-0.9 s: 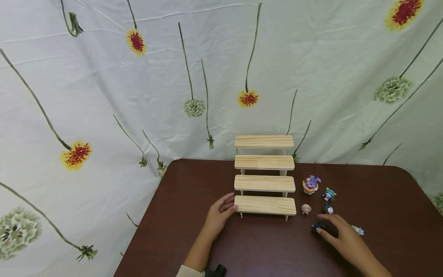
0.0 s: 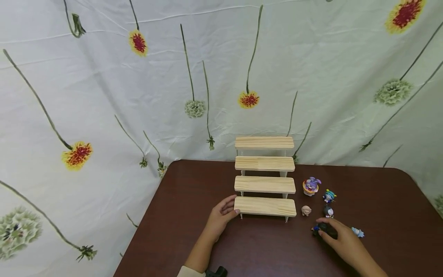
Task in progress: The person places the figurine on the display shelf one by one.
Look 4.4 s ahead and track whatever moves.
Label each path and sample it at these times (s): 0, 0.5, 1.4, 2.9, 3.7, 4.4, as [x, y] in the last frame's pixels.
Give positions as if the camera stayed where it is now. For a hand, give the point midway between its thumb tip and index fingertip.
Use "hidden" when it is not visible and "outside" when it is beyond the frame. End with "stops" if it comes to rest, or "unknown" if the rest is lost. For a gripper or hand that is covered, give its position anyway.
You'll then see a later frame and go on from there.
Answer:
black and blue toy person: [323, 230] [324, 224] [309, 218] [277, 207] [262, 204] [257, 203]
right hand: [306, 224] [308, 217] [297, 213] [266, 205] [250, 200] [245, 198]

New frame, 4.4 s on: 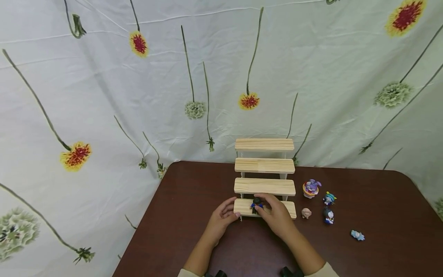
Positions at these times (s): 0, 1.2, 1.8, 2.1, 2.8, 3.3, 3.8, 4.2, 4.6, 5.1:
right hand: [245, 200] [246, 200] [252, 195] [260, 192] [282, 189] [295, 195] [296, 203] [295, 205] [295, 206] [295, 209]

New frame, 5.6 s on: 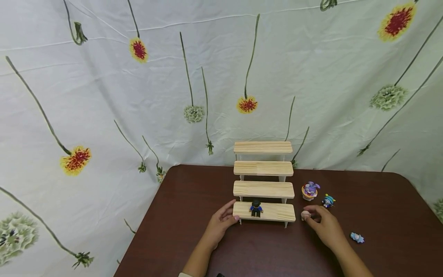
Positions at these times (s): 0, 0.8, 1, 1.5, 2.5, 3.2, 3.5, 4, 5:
small pink figurine: [305, 215] [306, 212] [306, 210] [302, 207] [283, 194] [267, 187] [264, 186] stops
right hand: [295, 212] [295, 207] [295, 206] [292, 203] [273, 190] [257, 184] [253, 184] stops

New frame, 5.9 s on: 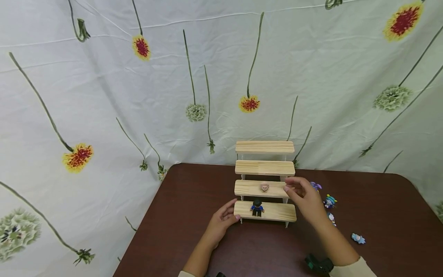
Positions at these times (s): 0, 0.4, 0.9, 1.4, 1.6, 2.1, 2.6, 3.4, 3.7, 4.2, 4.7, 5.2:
dark gray and white figurine: [332, 219] [332, 219] [332, 219] [332, 219] [332, 219] [328, 217] [328, 218] [330, 217] [331, 216] [332, 212] [330, 209] [329, 209]
right hand: [276, 183] [292, 187] [313, 200] [321, 208] [320, 209] [318, 211] [318, 212] [318, 213] [319, 211] [320, 206] [319, 205] [318, 203]

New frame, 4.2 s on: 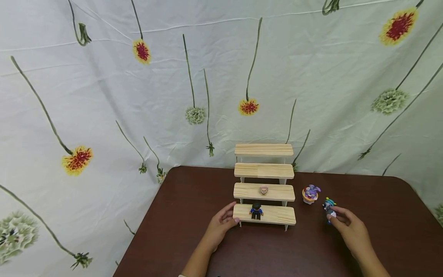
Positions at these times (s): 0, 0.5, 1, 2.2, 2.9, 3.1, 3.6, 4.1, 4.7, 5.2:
dark gray and white figurine: [331, 215] [330, 212] [328, 212] [308, 212] [292, 210] [287, 210] [281, 210] stops
right hand: [319, 209] [318, 208] [317, 206] [296, 206] [280, 207] [276, 207] [268, 207] stops

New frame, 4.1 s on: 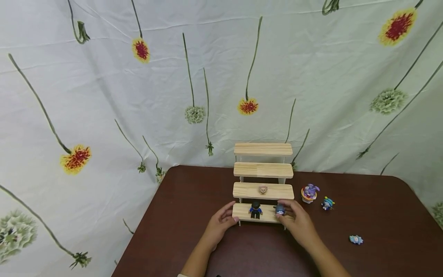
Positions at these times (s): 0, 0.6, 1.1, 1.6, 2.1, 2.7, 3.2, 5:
right hand: [267, 208] [267, 209] [269, 207] [278, 202] [298, 203] [318, 211] [334, 217] [341, 231]

